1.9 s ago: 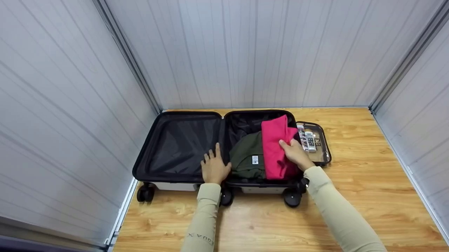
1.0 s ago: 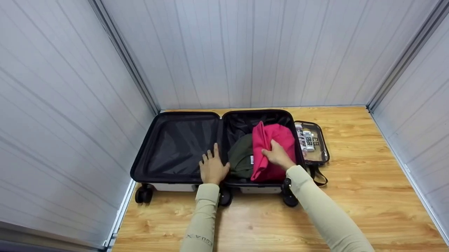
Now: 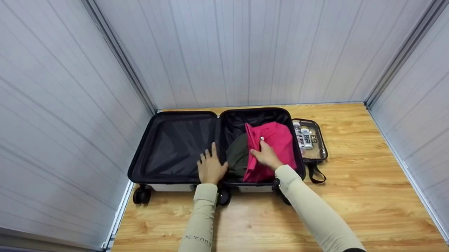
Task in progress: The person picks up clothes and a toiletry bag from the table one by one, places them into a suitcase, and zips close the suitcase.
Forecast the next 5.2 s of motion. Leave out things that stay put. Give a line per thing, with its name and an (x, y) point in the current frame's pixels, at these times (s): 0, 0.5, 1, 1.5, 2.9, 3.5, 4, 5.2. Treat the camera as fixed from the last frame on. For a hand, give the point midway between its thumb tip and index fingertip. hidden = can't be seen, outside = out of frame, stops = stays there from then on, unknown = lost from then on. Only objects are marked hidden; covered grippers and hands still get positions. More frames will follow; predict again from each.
right hand: (251, 147) (247, 142) (244, 144) (242, 155) (305, 144) (311, 149) (311, 151) unknown

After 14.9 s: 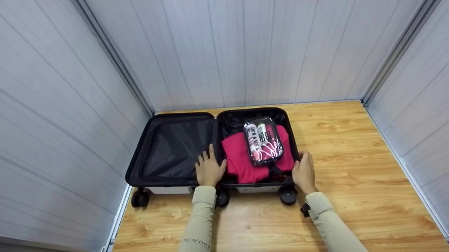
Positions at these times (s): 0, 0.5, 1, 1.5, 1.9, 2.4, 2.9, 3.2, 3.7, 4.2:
white hard-shell wheeled suitcase: (215, 150) (215, 150) (215, 150) (215, 150) (215, 150) (215, 150) (215, 151) (215, 150) (216, 142) (228, 139)
left hand: (216, 150) (216, 150) (215, 150) (204, 151) (174, 159) (148, 184) (164, 176) (158, 177) (159, 159) (188, 149)

